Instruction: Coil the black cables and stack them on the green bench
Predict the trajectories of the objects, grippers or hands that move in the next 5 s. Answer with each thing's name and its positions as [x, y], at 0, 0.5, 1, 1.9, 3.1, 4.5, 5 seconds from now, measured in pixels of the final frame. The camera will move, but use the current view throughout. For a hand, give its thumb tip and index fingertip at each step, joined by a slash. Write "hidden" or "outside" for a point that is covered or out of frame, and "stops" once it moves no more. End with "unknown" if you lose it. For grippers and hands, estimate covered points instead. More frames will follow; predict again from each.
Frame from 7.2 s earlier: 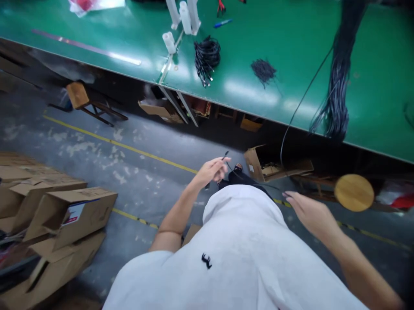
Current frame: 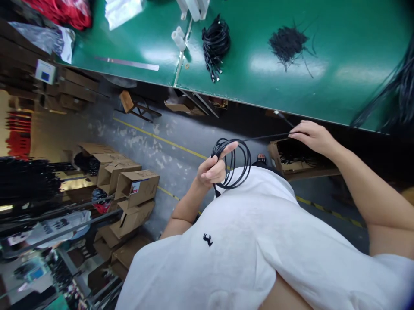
black cable: [232, 163] [220, 160] [234, 158] [248, 131] [260, 133] [246, 117] [249, 93]
left hand: [219, 150]/[232, 149] [205, 149]/[213, 138] [255, 166]/[258, 168] [251, 139]/[249, 144] [256, 130]/[258, 136] [243, 97]/[244, 116] [249, 89]/[249, 104]
right hand: [286, 137]/[287, 139] [310, 134]/[310, 129] [277, 170]/[281, 175] [252, 129]/[256, 139] [263, 113]/[252, 119] [252, 115]/[252, 116] [302, 105]/[302, 104]

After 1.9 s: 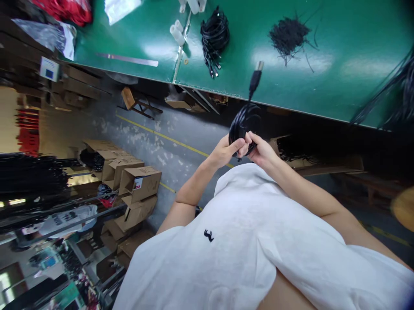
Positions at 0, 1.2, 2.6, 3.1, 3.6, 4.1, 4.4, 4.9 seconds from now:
black cable: [245, 127] [256, 130] [244, 114] [247, 88] [258, 93] [239, 105] [234, 109] [232, 106]
left hand: [246, 135]/[245, 141] [251, 127]/[254, 132] [240, 93]/[242, 113] [247, 85]/[247, 100] [254, 85]/[258, 105] [236, 95]/[235, 109] [234, 100]/[234, 110] [239, 106]/[239, 107]
right hand: [249, 125]/[254, 136] [259, 109]/[249, 115] [251, 112]/[250, 113] [303, 100]/[302, 100] [249, 107]/[246, 110] [236, 105]/[236, 108] [235, 107]/[236, 112] [244, 104]/[243, 110]

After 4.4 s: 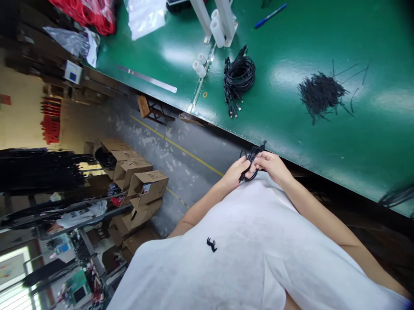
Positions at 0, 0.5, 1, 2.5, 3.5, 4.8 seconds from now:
black cable: [252, 162] [249, 156] [258, 157] [270, 134] [254, 127] [281, 128]
left hand: [253, 158]/[251, 162] [257, 159]/[257, 158] [263, 163]/[267, 159] [266, 139]/[270, 130] [266, 139]/[266, 131] [259, 130]/[267, 132]
right hand: [252, 159]/[252, 160] [262, 159]/[260, 161] [262, 168]/[257, 166] [261, 140]/[262, 142] [267, 136]/[270, 138] [299, 136]/[303, 139]

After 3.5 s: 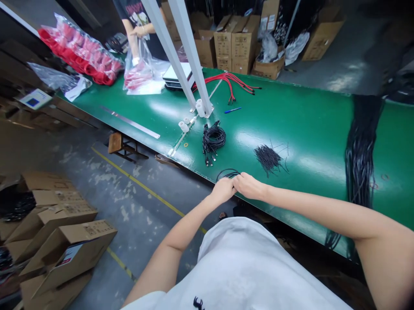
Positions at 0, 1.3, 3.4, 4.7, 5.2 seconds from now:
black cable: [228, 177] [248, 180] [216, 136] stops
black cable: hidden hidden [329, 219] [268, 272] [209, 237]
left hand: [237, 187]/[237, 180] [231, 180]/[238, 182] [213, 165]/[220, 159] [209, 268]/[211, 268] [165, 248]/[175, 243]
right hand: [238, 185]/[240, 186] [261, 187]/[264, 189] [297, 232]/[299, 236] outside [263, 274]/[263, 271]

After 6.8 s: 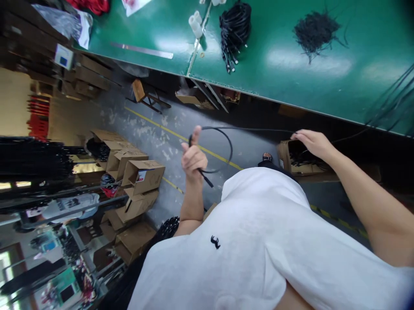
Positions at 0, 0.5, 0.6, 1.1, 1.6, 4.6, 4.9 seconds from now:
black cable: [213, 148] [247, 162] [245, 159] [225, 153] [212, 149] [242, 132] [253, 142]
left hand: [189, 140]/[197, 129] [252, 160]/[260, 167] [247, 155]/[255, 164] [206, 138]/[217, 129] [203, 134]/[213, 126] [246, 127]/[250, 133] [267, 148]/[271, 154]
right hand: [294, 137]/[290, 143] [263, 150]/[262, 154] [260, 149]/[259, 155] [304, 144]/[301, 147] [291, 166]/[287, 167] unknown

